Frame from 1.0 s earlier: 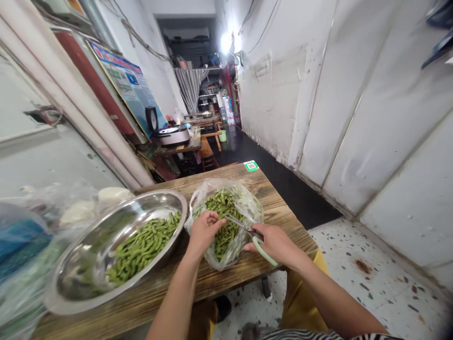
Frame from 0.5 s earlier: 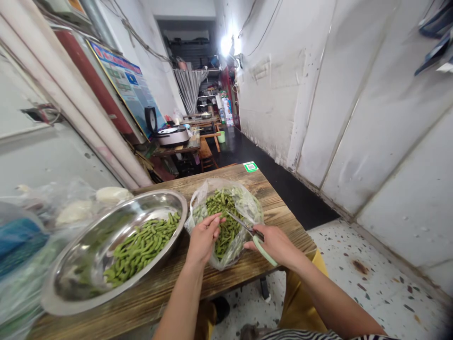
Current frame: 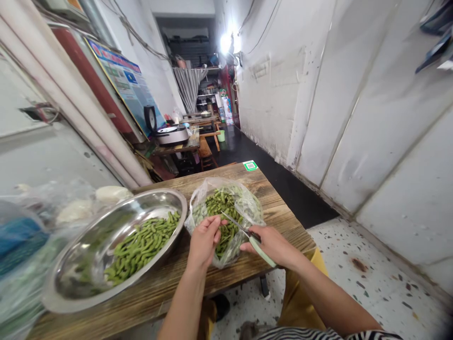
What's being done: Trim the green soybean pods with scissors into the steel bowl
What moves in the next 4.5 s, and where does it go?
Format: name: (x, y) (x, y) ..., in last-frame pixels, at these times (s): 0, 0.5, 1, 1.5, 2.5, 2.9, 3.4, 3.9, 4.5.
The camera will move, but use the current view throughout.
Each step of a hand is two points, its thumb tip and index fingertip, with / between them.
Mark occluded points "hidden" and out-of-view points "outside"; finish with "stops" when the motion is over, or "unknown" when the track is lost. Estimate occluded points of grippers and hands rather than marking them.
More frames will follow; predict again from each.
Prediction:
green soybean pod: (222, 222) (226, 226) (221, 222) (220, 221) (209, 224) hidden hidden hidden hidden
left hand: (222, 217)/(221, 218) (227, 221)/(225, 223) (226, 222)/(222, 220) (223, 222)/(222, 216) (209, 225)/(211, 222) (207, 212)/(208, 208) (218, 214)/(220, 213) (224, 223)/(221, 218) (226, 227)/(223, 220)
right hand: (240, 246)/(250, 243) (237, 249)/(247, 247) (237, 249)/(252, 251) (240, 250)/(246, 241) (243, 242)/(251, 241) (246, 238)/(254, 236) (246, 239)/(255, 237) (240, 243)/(249, 239) (238, 248)/(247, 243)

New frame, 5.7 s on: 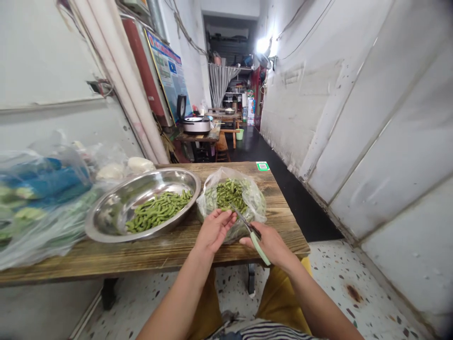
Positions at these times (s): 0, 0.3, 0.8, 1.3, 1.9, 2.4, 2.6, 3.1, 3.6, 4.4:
green-handled scissors: (251, 231) (247, 230) (259, 227) (266, 229) (256, 216) (254, 213) (248, 210) (242, 202) (243, 201) (245, 201)
left hand: (232, 212)/(225, 212) (227, 213)/(221, 215) (226, 208)/(226, 207) (227, 213)/(230, 208) (227, 210)/(224, 210) (226, 209)/(228, 210) (223, 204)/(224, 203) (225, 198)/(226, 200) (225, 197)/(227, 199) (224, 199)/(221, 198)
right hand: (242, 239)/(248, 236) (238, 236)/(246, 240) (251, 231)/(256, 233) (259, 233)/(261, 232) (248, 221)/(250, 218) (248, 217)/(250, 212) (243, 215)/(246, 210) (239, 213)/(238, 202) (240, 211)/(240, 198) (243, 212)/(243, 199)

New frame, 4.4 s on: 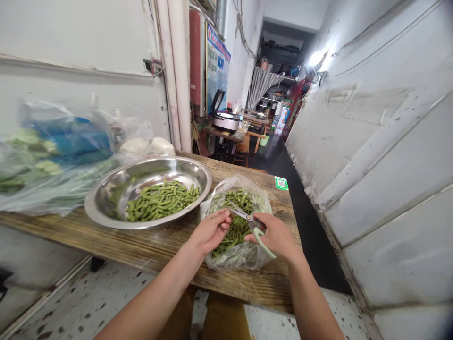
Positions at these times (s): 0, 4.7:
green-handled scissors: (253, 223) (284, 214)
right hand: (246, 237)/(251, 220) (285, 211)/(278, 210)

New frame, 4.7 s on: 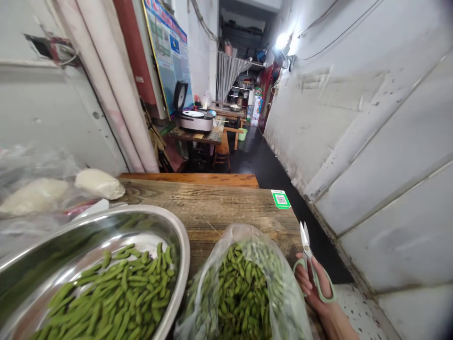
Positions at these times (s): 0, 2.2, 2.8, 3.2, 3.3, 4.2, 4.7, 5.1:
green-handled scissors: (309, 262) hidden (273, 248) (278, 260) (276, 283) (271, 299) (274, 289) (269, 297)
handful of green soybean pods: hidden hidden hidden hidden hidden (225, 299) (228, 287) (227, 299)

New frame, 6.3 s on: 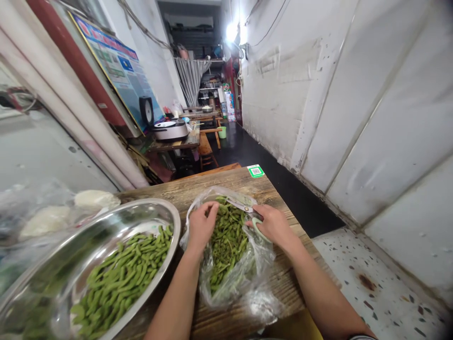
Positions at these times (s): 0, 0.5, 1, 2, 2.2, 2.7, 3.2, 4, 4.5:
green-handled scissors: (252, 212) (246, 222) (248, 224) (248, 219) (248, 219) (248, 224) (252, 228) (255, 215) (253, 217)
handful of green soybean pods: (214, 228) (214, 223) (216, 227) (216, 218) (218, 223) (222, 227) (225, 233) (231, 214) (205, 218)
left hand: (219, 205)/(221, 206) (223, 218)/(224, 215) (225, 223)/(230, 224) (215, 218)/(213, 217) (220, 222)/(216, 217) (229, 221)/(230, 227) (233, 226)/(232, 235) (237, 214)/(239, 212) (218, 212)/(215, 211)
right hand: (248, 221)/(252, 210) (245, 233)/(245, 215) (247, 237)/(248, 222) (245, 231)/(246, 212) (245, 231)/(245, 214) (243, 238)/(247, 223) (252, 241)/(253, 228) (251, 222)/(256, 219) (247, 228)/(250, 213)

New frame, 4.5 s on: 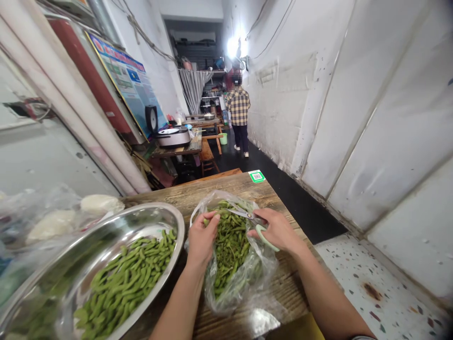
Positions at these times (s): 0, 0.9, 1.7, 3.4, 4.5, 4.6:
handful of green soybean pods: (208, 221) (215, 226) (221, 230) (130, 237) hidden hidden
left hand: (221, 215)/(218, 215) (226, 222)/(224, 221) (231, 228)/(229, 231) (149, 233)/(143, 224) (228, 225)/(231, 232) (227, 226)/(231, 229)
right hand: (249, 232)/(252, 217) (247, 239)/(250, 225) (254, 243)/(256, 232) (250, 230)/(254, 222) (249, 236)/(248, 219) (249, 237)/(248, 221)

